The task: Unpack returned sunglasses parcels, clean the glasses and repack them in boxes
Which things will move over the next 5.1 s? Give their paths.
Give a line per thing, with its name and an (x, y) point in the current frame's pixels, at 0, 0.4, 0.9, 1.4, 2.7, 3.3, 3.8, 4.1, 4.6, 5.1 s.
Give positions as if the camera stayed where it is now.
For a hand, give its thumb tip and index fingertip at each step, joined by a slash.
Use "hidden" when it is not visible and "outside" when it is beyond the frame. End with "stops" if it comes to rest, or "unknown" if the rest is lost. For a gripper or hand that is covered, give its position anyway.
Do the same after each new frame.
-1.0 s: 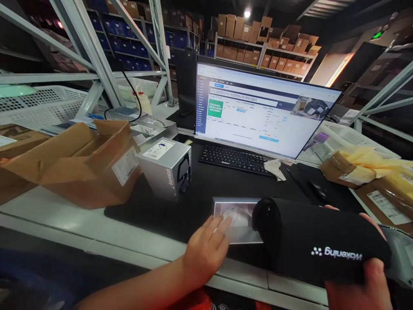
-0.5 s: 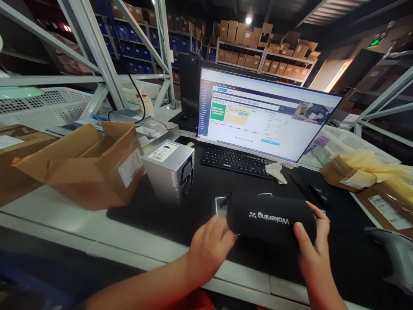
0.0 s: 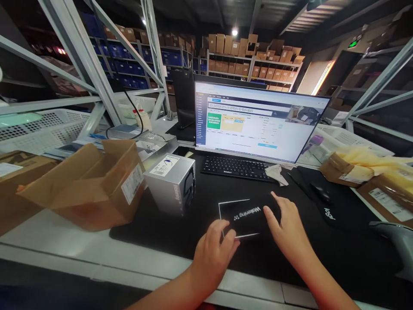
black Wakening glasses case: (248, 215) (251, 216) (250, 214) (277, 200) (262, 211) hidden hidden hidden hidden hidden
silver inner box tray: (239, 220) (250, 219) (247, 222) (267, 202) (257, 215) hidden hidden hidden hidden hidden
silver box sleeve with sunglasses print: (172, 184) (172, 184) (175, 177) (203, 181) (196, 185) (238, 210) (224, 204) (236, 201) (224, 187) (229, 191)
gray barcode scanner: (397, 243) (397, 243) (397, 243) (397, 243) (397, 243) (397, 243) (397, 243) (397, 243) (397, 243) (400, 227)
left hand: (233, 237)/(233, 234) (236, 240)/(232, 228) (180, 174)/(158, 159) (183, 173)/(191, 175) (184, 178)/(190, 177) (217, 193)/(220, 192) (208, 188)/(215, 188) (223, 202)/(239, 215) (225, 206)/(209, 178) (220, 206)/(202, 176)
right hand: (268, 206)/(272, 193) (274, 210)/(276, 202) (267, 239)/(266, 201) (277, 223)/(291, 195) (271, 238)/(268, 222) (241, 263)/(293, 209) (235, 246)/(263, 196) (245, 237)/(250, 216) unknown

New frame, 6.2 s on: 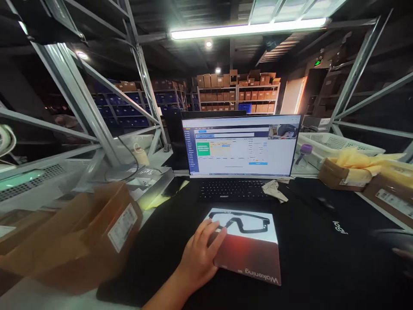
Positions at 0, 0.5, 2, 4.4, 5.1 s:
silver box sleeve with sunglasses print: (244, 242) (248, 248) (247, 247) (224, 246) (224, 246)
left hand: (213, 248)/(226, 230) (210, 255)/(233, 236) (211, 257)/(233, 236) (159, 206)/(151, 205) (158, 201)/(162, 197)

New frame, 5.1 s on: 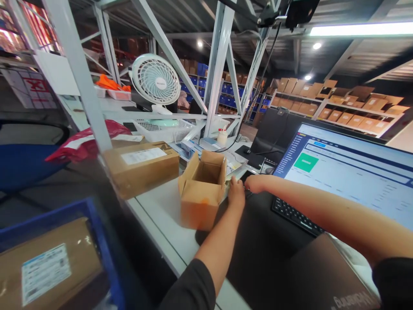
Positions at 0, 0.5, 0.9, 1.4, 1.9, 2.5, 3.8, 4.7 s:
silver box sleeve with sunglasses print: (326, 277) (326, 277) (326, 277) (326, 277) (326, 277) (326, 277) (326, 277) (347, 271)
yellow sticker sheet: (237, 183) (235, 182) (241, 185) (240, 186) (238, 188) (240, 188) (241, 188) (240, 191)
left hand: (239, 185)/(243, 184) (233, 178)/(228, 178) (239, 181)/(238, 182) (242, 184)/(241, 186) (241, 184)/(240, 186) (243, 188)/(241, 190) (238, 185)/(235, 186) (331, 270)/(318, 220)
right hand: (246, 195)/(245, 190) (240, 191)/(240, 187) (238, 187)/(239, 184) (238, 188)/(239, 186) (238, 192)/(240, 190) unknown

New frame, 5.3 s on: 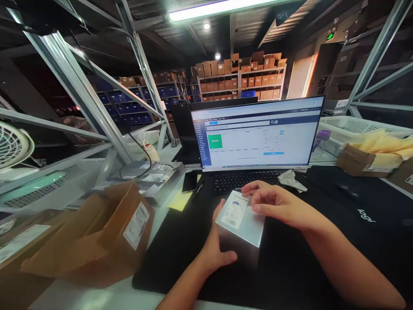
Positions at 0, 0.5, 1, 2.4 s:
silver box sleeve with sunglasses print: (241, 227) (253, 240) (239, 233) (241, 255)
left hand: (234, 256)/(228, 209) (248, 272)/(228, 214) (244, 253)/(214, 216) (241, 289)/(190, 260)
right hand: (253, 209)/(257, 213) (256, 218)/(261, 224) (272, 198)/(255, 191) (212, 254)/(224, 255)

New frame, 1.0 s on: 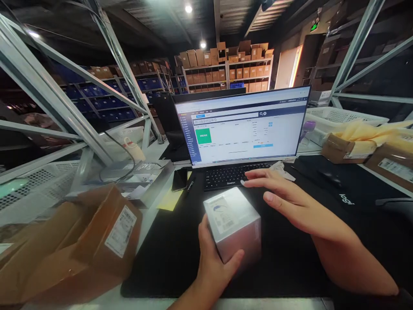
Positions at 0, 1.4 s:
silver box sleeve with sunglasses print: (232, 227) (235, 248)
left hand: (237, 247)/(206, 213) (235, 285)/(180, 266)
right hand: (262, 193)/(245, 187) (201, 259)/(215, 257)

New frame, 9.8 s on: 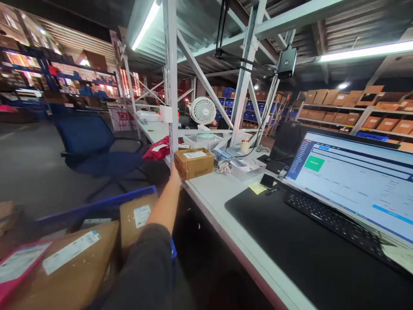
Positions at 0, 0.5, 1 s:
sealed cardboard parcel with white label: (194, 162) (199, 159) (263, 194)
left hand: (178, 162)/(180, 169) (188, 163)/(179, 162) (231, 173)/(233, 160)

